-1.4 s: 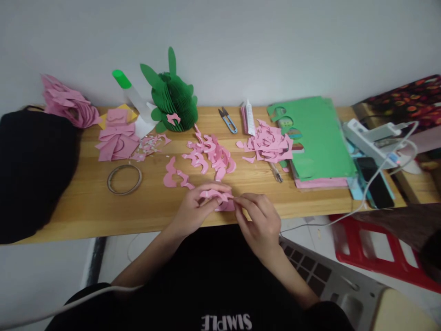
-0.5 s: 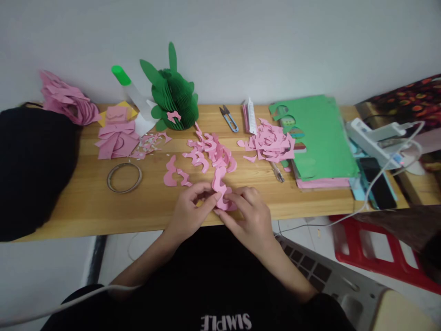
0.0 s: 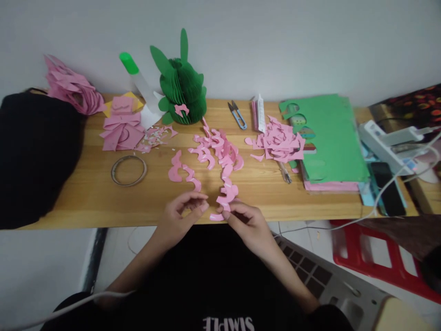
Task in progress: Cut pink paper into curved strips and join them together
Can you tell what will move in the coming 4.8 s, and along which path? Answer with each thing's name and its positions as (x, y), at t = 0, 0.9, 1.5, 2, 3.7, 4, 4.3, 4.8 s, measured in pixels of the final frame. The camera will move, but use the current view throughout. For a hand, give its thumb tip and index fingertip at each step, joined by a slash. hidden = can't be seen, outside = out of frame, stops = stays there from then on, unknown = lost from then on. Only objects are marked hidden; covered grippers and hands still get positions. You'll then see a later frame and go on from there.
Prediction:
layered pink paper cutout with rounded ear: (228, 192) (229, 190) (231, 196) (231, 196) (117, 149) (118, 144) (134, 134) (195, 30)
curved pink paper strip: (218, 216) (188, 179) (179, 189) stops
small wavy pink paper strip: (207, 127) (207, 127) (207, 127) (207, 127) (208, 131) (217, 123) (209, 133) hidden
left hand: (207, 205)/(207, 202) (194, 189)/(194, 187) (222, 192)/(223, 189) (223, 211)/(226, 208) (112, 177)/(105, 167) (114, 173)/(108, 165) (137, 168)/(133, 160) (190, 110)/(196, 103)
right hand: (222, 212)/(216, 218) (237, 187)/(232, 186) (227, 180)/(223, 179) (241, 188)/(239, 191) (205, 125)/(209, 130) (221, 116)/(222, 127) (230, 107)/(227, 115) (214, 99)/(191, 84)

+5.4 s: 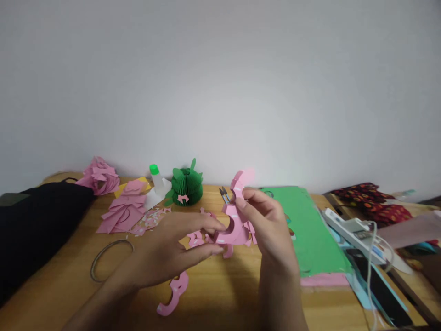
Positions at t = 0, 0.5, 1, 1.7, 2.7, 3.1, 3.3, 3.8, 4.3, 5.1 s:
layered pink paper cutout with rounded ear: (236, 219) (214, 242) (208, 232) (202, 216) (202, 214) stops
left hand: (219, 243)/(226, 235) (206, 210)/(198, 236) (200, 211)/(198, 237) (197, 214)/(195, 241) (196, 213)/(195, 241) (196, 214)/(195, 241) (195, 213)/(192, 242) (194, 214)/(191, 243) (196, 214)/(193, 243) (198, 215)/(195, 242)
right hand: (235, 199)/(234, 202) (208, 228)/(211, 235) (216, 222)/(212, 215) (216, 225)/(207, 220) (215, 227)/(205, 220) (214, 228)/(204, 223) (214, 229)/(206, 228) (215, 229)/(206, 224) (213, 230)/(203, 223) (212, 233)/(205, 230)

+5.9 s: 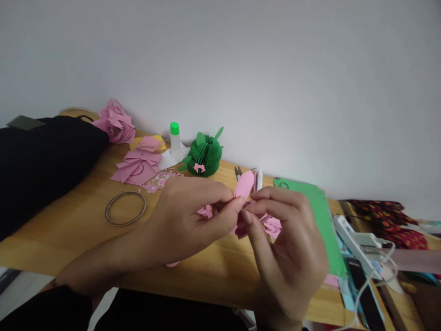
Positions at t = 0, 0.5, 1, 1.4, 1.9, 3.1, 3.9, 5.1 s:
layered pink paper cutout with rounded ear: (243, 193) (175, 135) (81, 90) (204, 187) (240, 171) (231, 155) (232, 156) (213, 143)
left hand: (235, 195)/(229, 223) (141, 122)/(151, 148) (13, 87)/(115, 135) (194, 145)/(181, 175) (231, 173)/(231, 190) (217, 170)/(227, 188) (218, 173)/(226, 193) (202, 145)/(203, 152)
right hand: (249, 213)/(249, 210) (223, 198)/(220, 197) (178, 159)/(172, 159) (208, 185)/(204, 171) (250, 174)/(255, 157) (240, 190)/(237, 183) (239, 187)/(239, 185) (218, 169)/(212, 177)

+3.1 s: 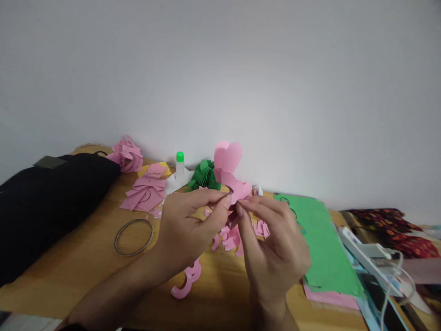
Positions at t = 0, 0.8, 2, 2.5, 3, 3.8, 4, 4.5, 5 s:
layered pink paper cutout with rounded ear: (233, 182) (234, 183) (217, 173) (232, 171) (222, 165) stops
left hand: (223, 196)/(232, 210) (225, 198)/(232, 214) (209, 175)/(210, 180) (232, 199)/(238, 205) (232, 193)/(237, 202) (224, 190)/(227, 208) (224, 190)/(224, 208) (224, 191)/(224, 207) (224, 193)/(228, 207)
right hand: (243, 210)/(241, 205) (242, 208)/(242, 207) (224, 194)/(218, 200) (237, 191)/(236, 191) (240, 200)/(235, 194) (233, 201)/(232, 196) (232, 203)/(233, 206) (232, 203)/(232, 201) (234, 201)/(233, 203)

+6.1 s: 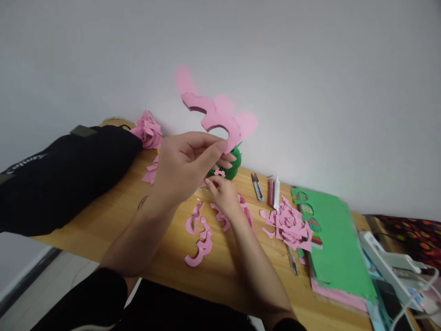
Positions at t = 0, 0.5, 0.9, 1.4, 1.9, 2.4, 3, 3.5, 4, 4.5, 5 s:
layered pink paper cutout with rounded ear: (218, 113) (263, 193) (252, 262) (236, 256) (246, 281) (236, 257) (232, 262) stops
curved pink paper strip: (203, 246) (203, 246) (203, 246) (206, 252) (247, 261) (272, 255) (262, 252) (280, 205) (309, 183) (283, 183) (260, 198)
left hand: (223, 142)/(229, 147) (247, 209)/(244, 224) (199, 252)/(199, 250) (195, 270)/(198, 269) (235, 291)/(239, 270) (225, 279)/(227, 279) (221, 283)/(227, 280) (275, 232)/(274, 230) (279, 201)/(292, 205) (258, 186)/(263, 163) (267, 194)/(270, 175)
right hand: (206, 182)/(200, 185) (275, 205)/(266, 215) (254, 279)/(255, 290) (247, 272)/(244, 271) (252, 277)/(249, 281) (272, 264)/(266, 267) (265, 262)/(262, 271) (287, 220)/(274, 230) (321, 201)/(293, 197) (278, 192)/(277, 201) (267, 208)/(271, 224)

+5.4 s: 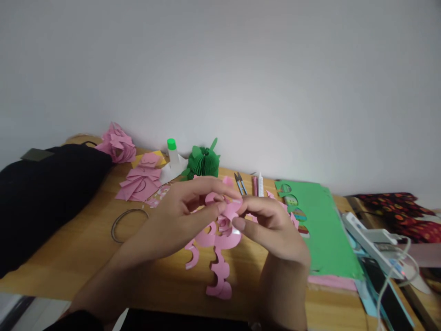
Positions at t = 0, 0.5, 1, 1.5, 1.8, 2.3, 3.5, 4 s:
curved pink paper strip: (224, 214) (220, 213) (222, 214) (218, 215) stops
left hand: (226, 203)/(237, 199) (222, 202)/(241, 185) (227, 197)/(236, 183) (228, 200)/(234, 181) (223, 202)/(231, 186) (220, 200)/(227, 184) (219, 198)/(230, 186) (219, 200)/(230, 187)
right hand: (231, 219)/(235, 232) (236, 206)/(232, 202) (241, 209)/(233, 207) (235, 213)/(229, 215) (233, 214)/(226, 215) (231, 215)/(221, 214) (230, 212)/(227, 210) (235, 213)/(226, 210)

